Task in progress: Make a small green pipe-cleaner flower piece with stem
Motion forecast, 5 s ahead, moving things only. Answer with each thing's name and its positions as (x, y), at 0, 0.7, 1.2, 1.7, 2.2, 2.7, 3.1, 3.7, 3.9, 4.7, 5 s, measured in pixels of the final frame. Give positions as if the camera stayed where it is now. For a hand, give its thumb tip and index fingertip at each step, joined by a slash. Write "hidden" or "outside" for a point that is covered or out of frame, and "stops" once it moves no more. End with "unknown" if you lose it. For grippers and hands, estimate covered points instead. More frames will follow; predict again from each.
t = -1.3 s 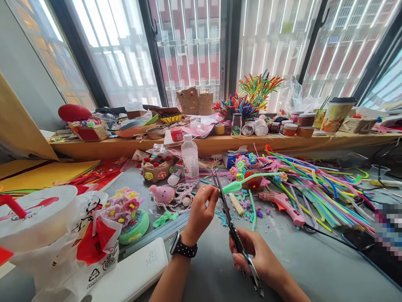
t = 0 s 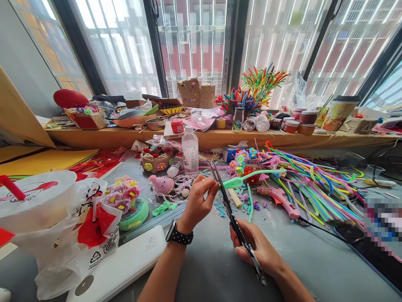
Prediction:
large black-handled scissors: (236, 225) (243, 217) (278, 239) (315, 256) stops
green pipe-cleaner flower piece with stem: (242, 180) (239, 182) (240, 190) (240, 190) (240, 190) (236, 189) (238, 186) (226, 195) (227, 197) (221, 194) (224, 196)
left hand: (219, 186)/(214, 198) (221, 187)/(216, 198) (214, 193)/(216, 194) (210, 194)/(212, 195) (210, 194)/(211, 191) (208, 194)/(210, 186) (206, 188)/(208, 181) (228, 190)/(227, 194) (231, 193)/(229, 196) (226, 191)/(223, 193) (228, 192)/(224, 199)
right hand: (234, 252)/(235, 244) (237, 238)/(242, 238) (272, 259)/(279, 257) (333, 286)/(326, 271) (272, 208)/(268, 210) (246, 190)/(243, 191) (244, 184)/(245, 186) (229, 187)/(231, 193) (230, 187)/(231, 191) (229, 192)/(227, 195) (225, 198)/(225, 202)

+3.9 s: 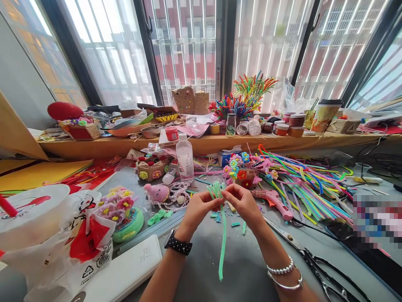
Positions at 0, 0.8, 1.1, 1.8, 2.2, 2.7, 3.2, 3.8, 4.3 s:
left hand: (224, 198)/(222, 202) (219, 196)/(217, 199) (221, 197)/(218, 204) (218, 195)/(214, 203) (216, 192)/(214, 198) (215, 192)/(217, 194) (220, 199)/(213, 198) (219, 196)/(214, 195) (216, 193)/(210, 196)
right hand: (223, 192)/(225, 196) (222, 198)/(221, 200) (219, 204)/(219, 208) (218, 202)/(221, 206) (225, 192)/(228, 197) (222, 197)/(227, 203) (217, 203)/(222, 208) (217, 202)/(221, 206) (222, 196)/(226, 202)

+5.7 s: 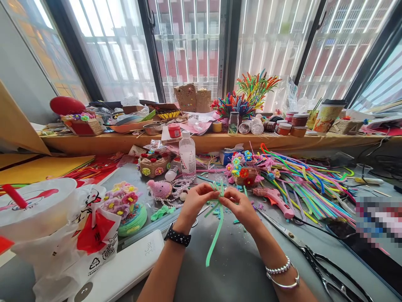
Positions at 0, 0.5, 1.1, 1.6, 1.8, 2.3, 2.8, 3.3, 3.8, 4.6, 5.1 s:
green pipe-cleaner flower piece with stem: (221, 200) (222, 196) (223, 202) (223, 201) (223, 200) (220, 191) (217, 200) (225, 223) (223, 204) (219, 195) (220, 194)
left hand: (221, 193)/(214, 194) (219, 189)/(215, 192) (223, 198)/(221, 197) (226, 202)/(220, 194) (225, 199)/(216, 191) (219, 190)/(210, 184) (218, 196)/(210, 186) (228, 224)/(226, 207) (225, 202)/(215, 191) (221, 191)/(212, 184) (221, 190)/(213, 185)
right hand: (220, 198)/(224, 203) (223, 192)/(226, 198) (224, 195)/(226, 200) (226, 193)/(229, 197) (229, 192)/(233, 194) (227, 191)/(225, 193) (224, 207)/(222, 213) (228, 206)/(226, 205) (231, 191)/(235, 193) (234, 185)/(233, 190) (224, 194)/(224, 195)

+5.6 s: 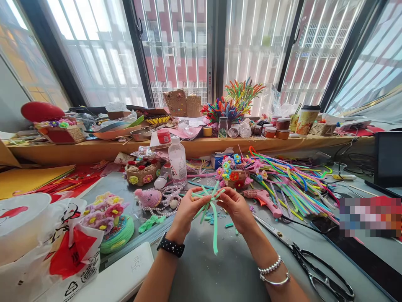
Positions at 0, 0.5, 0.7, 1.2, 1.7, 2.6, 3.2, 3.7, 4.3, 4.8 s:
left hand: (211, 196)/(202, 189) (212, 197)/(203, 191) (211, 198)/(202, 190) (212, 198)/(203, 191) (212, 197)/(201, 190) (209, 196)/(202, 190) (209, 196)/(201, 189) (209, 196)/(203, 190) (211, 195)/(199, 188) (213, 203)/(218, 200)
right hand: (221, 194)/(220, 193) (217, 197)/(219, 198) (218, 197)/(219, 194) (219, 197)/(217, 193) (218, 201)/(211, 199) (217, 203)/(210, 202) (219, 199)/(213, 195) (217, 201)/(212, 199) (219, 199)/(217, 200) (216, 198)/(220, 203)

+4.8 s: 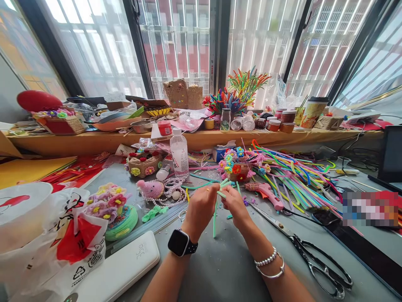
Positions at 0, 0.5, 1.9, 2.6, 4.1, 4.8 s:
green pipe-cleaner flower piece with stem: (218, 191) (209, 188) (216, 192) stops
left hand: (215, 194)/(220, 192) (207, 185)/(195, 178) (214, 193)/(215, 188) (214, 188)/(205, 179) (213, 187)/(198, 185) (214, 186)/(199, 185)
right hand: (218, 190)/(222, 195) (221, 191)/(219, 190) (218, 192)/(222, 197) (220, 189)/(220, 194) (218, 190)/(212, 190) (218, 190)/(213, 191)

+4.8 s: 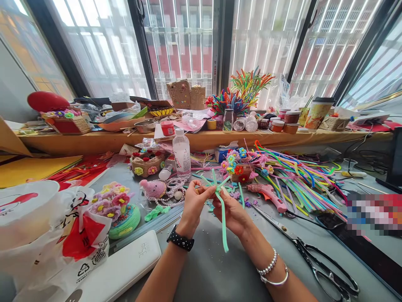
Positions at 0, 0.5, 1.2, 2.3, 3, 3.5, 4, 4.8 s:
left hand: (216, 186)/(201, 185) (214, 186)/(208, 181) (217, 186)/(217, 186) (220, 193)/(216, 196) (219, 189)/(217, 195) (216, 186)/(214, 195) (218, 191)/(217, 194) (224, 192)/(225, 196)
right hand: (220, 190)/(215, 191) (224, 190)/(223, 191) (221, 191)/(219, 190) (221, 191)/(219, 192) (222, 189)/(222, 192) (217, 193)/(217, 199) (218, 192)/(217, 201) (226, 186)/(227, 199)

